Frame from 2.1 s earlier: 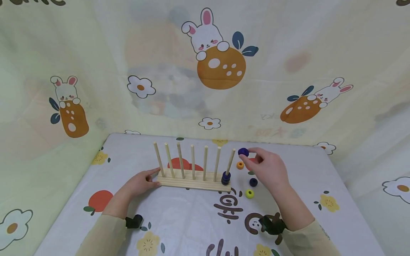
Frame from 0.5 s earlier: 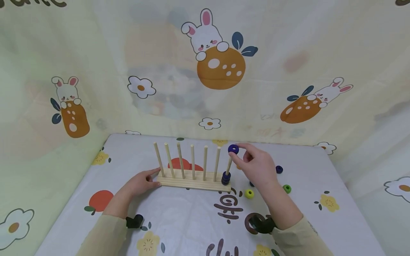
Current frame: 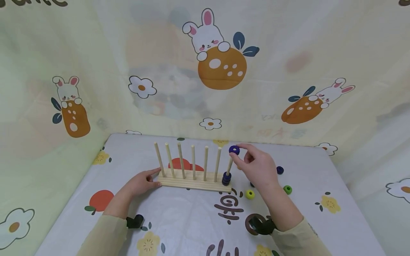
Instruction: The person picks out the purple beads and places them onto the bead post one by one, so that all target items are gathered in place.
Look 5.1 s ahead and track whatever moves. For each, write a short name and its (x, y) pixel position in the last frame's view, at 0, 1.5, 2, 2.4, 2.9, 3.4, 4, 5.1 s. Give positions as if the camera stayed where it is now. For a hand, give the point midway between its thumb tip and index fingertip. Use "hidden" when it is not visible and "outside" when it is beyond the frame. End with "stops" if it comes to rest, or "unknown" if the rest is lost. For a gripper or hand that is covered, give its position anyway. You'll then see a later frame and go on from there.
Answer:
purple bead: (234, 150) (228, 173) stops
purple bead: (252, 184) (252, 184) (252, 184) (252, 184) (252, 184) (254, 182) (255, 180) (254, 175)
right hand: (239, 150) (253, 160) (261, 172) (264, 180) (263, 183) (259, 182) (259, 181) (258, 174)

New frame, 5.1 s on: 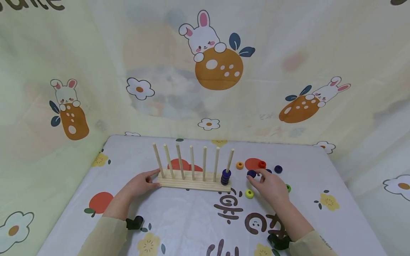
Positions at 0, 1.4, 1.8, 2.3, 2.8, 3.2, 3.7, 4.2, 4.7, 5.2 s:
purple bead: (252, 174) (246, 157) (244, 152) (240, 148) (235, 148) (233, 148) (233, 150) (233, 150) (227, 169) (227, 169)
right hand: (257, 173) (250, 158) (249, 153) (244, 149) (239, 149) (237, 149) (238, 151) (237, 150) (238, 151) (243, 153)

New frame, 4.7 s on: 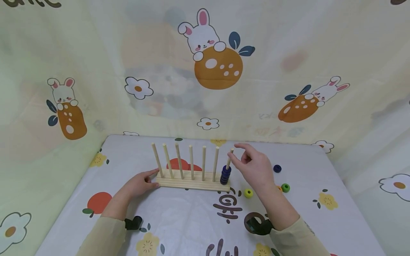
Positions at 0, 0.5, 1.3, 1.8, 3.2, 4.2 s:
right hand: (237, 150) (242, 153) (262, 165) (274, 172) (273, 183) (273, 182)

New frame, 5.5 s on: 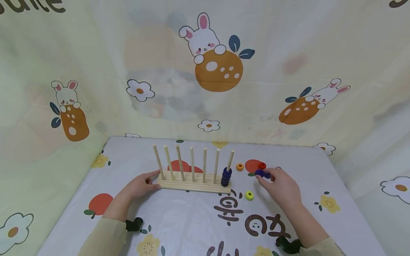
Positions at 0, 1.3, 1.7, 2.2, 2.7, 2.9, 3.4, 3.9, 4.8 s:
purple bead: (259, 174) (242, 154) (239, 148) (236, 149) (233, 149) (233, 150) (232, 151) (228, 168) (228, 168)
right hand: (265, 174) (248, 156) (245, 150) (242, 150) (239, 151) (239, 151) (238, 152) (240, 151) (252, 155)

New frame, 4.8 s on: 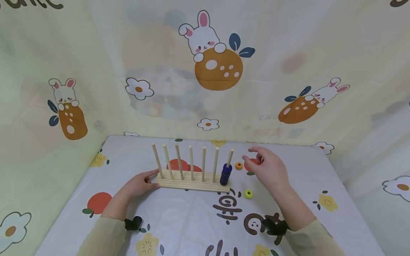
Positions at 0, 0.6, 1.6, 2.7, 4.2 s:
right hand: (252, 154) (263, 160) (273, 173) (273, 175) (269, 171)

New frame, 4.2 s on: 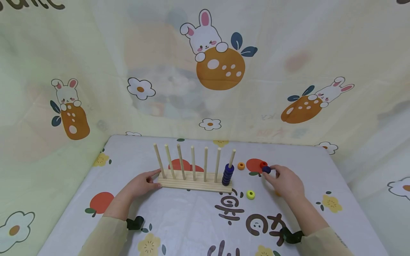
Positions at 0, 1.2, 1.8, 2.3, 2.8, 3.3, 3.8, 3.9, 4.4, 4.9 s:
purple bead: (267, 169) (253, 158) (244, 151) (239, 148) (234, 148) (234, 150) (230, 163) stops
right hand: (271, 171) (257, 160) (249, 153) (245, 150) (239, 150) (239, 150) (239, 151) (240, 151) (247, 153) (261, 158)

